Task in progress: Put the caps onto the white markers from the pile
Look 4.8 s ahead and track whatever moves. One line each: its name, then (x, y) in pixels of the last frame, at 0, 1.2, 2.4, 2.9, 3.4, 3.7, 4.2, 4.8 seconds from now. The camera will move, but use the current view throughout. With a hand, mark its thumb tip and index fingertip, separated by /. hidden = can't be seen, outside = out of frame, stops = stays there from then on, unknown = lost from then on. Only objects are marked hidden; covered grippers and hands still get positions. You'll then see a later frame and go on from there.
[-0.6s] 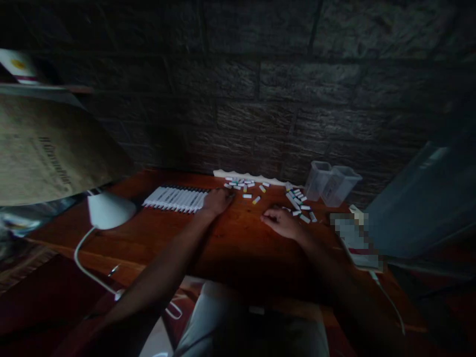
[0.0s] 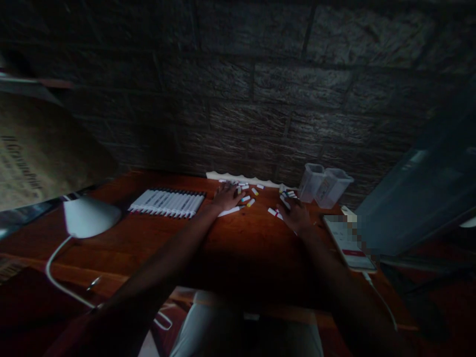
white dual-tip marker: (230, 211) (267, 195) (204, 210) (205, 207) stops
pile of white marker caps: (264, 197) (264, 197) (264, 197) (264, 197) (271, 197) (265, 195) (264, 194) (278, 201)
left hand: (244, 193)/(238, 186) (211, 200)/(208, 196) (215, 203)/(208, 202) (239, 190)/(229, 179) (251, 193)/(243, 185) (247, 186)/(240, 183) (255, 191)/(254, 185) (260, 193)/(262, 187)

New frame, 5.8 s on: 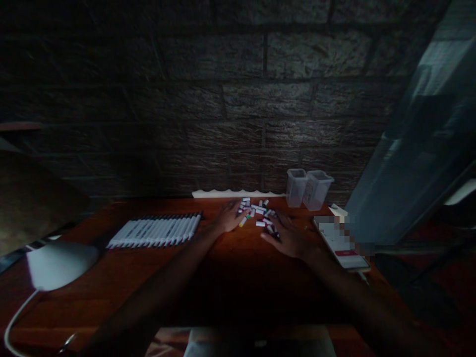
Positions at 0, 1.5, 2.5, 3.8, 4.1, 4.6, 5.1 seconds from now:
white dual-tip marker: (195, 226) (195, 226) hidden (238, 219) (234, 218) (229, 213) (227, 215)
pile of white marker caps: (257, 213) (257, 224) (255, 217) stops
left hand: (248, 211)/(244, 199) (262, 206)/(263, 204) (231, 216)/(228, 207) (233, 215)/(235, 210) (231, 212)/(231, 208) (228, 207)/(227, 205) (228, 206)/(226, 205)

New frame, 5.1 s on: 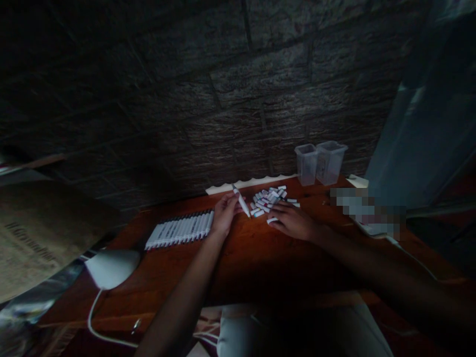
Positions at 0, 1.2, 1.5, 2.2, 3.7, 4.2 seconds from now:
white dual-tip marker: (242, 202) (240, 201) (242, 203) (252, 201) (260, 207) (264, 210)
white cap with yellow end: hidden (279, 201) (281, 207) (278, 199) (273, 205) (271, 210)
left hand: (241, 194)/(240, 193) (242, 196)/(241, 192) (244, 198)/(244, 194) (250, 201)/(250, 195) (256, 205)/(257, 198) (260, 208)/(262, 202)
right hand: (271, 222)/(270, 221) (280, 204)/(279, 201) (280, 207)/(280, 203) (278, 206)/(277, 197) (272, 215)/(271, 211) (270, 218)/(264, 214)

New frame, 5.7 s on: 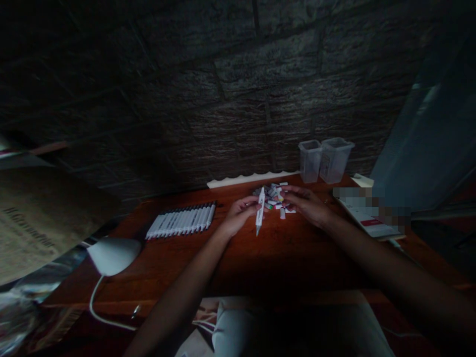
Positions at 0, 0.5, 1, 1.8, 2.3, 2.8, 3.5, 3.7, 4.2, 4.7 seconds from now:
white dual-tip marker: (260, 209) (265, 217) (266, 220) (265, 216) (266, 221) (266, 221) (265, 223) (268, 224) (264, 212) (233, 204)
white cap with yellow end: (280, 195) (278, 195) (281, 197) (277, 197) (278, 191) (279, 194) (275, 203) (275, 204) (267, 195) (223, 195)
left hand: (263, 207)/(266, 201) (268, 216)/(272, 210) (270, 221)/(274, 212) (269, 216)/(272, 209) (269, 220)/(273, 212) (270, 220)/(273, 212) (269, 223)/(274, 216) (270, 225)/(278, 218) (263, 213)/(269, 207) (216, 182)/(225, 208)
right hand: (281, 195)/(277, 190) (279, 201)/(276, 193) (282, 196)/(280, 189) (279, 199)/(274, 196) (285, 191)/(282, 189) (286, 191)/(283, 191) (280, 203)/(275, 197) (280, 204)/(276, 199) (281, 196)/(276, 193) (286, 188)/(282, 199)

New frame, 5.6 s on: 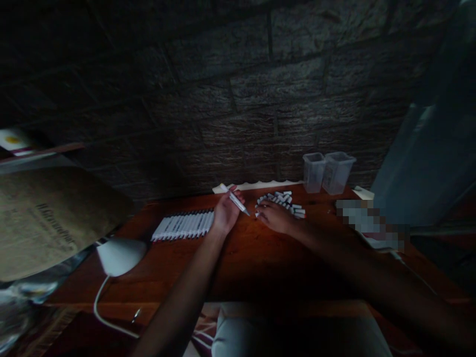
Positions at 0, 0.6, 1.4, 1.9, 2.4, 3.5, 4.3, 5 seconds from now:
white dual-tip marker: (235, 199) (242, 199) (238, 197) (249, 197) (267, 201) (290, 205) (291, 212) (279, 215)
white cap with yellow end: (225, 188) (232, 189) (225, 191) (235, 192) (251, 212) (284, 224) (285, 231) (276, 231)
white cap with yellow end: hidden (268, 217) (263, 211) (268, 203) (286, 190) (297, 186) (297, 193) (282, 197)
left hand: (230, 191)/(235, 188) (240, 192)/(241, 192) (235, 191)/(237, 189) (248, 196)/(247, 194) (268, 212)/(270, 205) (267, 217)/(271, 215) (266, 215)/(268, 215) (265, 212)/(267, 223)
right hand: (260, 216)/(256, 215) (270, 220)/(262, 214) (264, 215)/(258, 211) (265, 208)/(262, 204) (278, 188)/(279, 194) (300, 176)/(295, 192) (295, 179)/(293, 193) (277, 189)/(275, 202)

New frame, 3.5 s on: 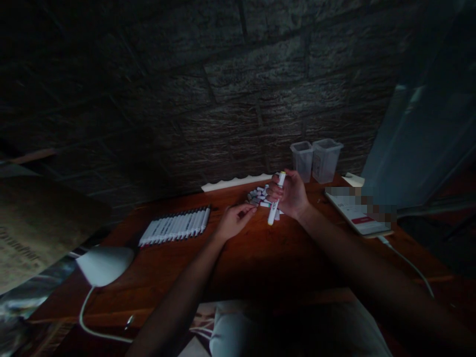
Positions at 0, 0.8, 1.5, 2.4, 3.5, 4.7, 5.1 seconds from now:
white dual-tip marker: (276, 199) (278, 206) (264, 210) (264, 196) (263, 194) (264, 198) (264, 206)
white cap with yellow end: (271, 219) (272, 226) (262, 227) (248, 207) (244, 203) (256, 215) (264, 227)
white cap with yellow end: (282, 178) (283, 186) (267, 191) (282, 184) (282, 184) (271, 182) (264, 186)
left hand: (255, 212)/(259, 210) (253, 211)/(256, 210) (252, 208)/(255, 219) (255, 209)/(253, 203) (250, 206)/(250, 200) (259, 213)/(260, 211) (268, 225)/(267, 223)
right hand: (285, 168)/(280, 185) (280, 172)/(278, 186) (260, 184)/(260, 197) (272, 174)/(265, 187) (271, 174)/(269, 192) (272, 175)/(263, 189) (263, 181)/(258, 195)

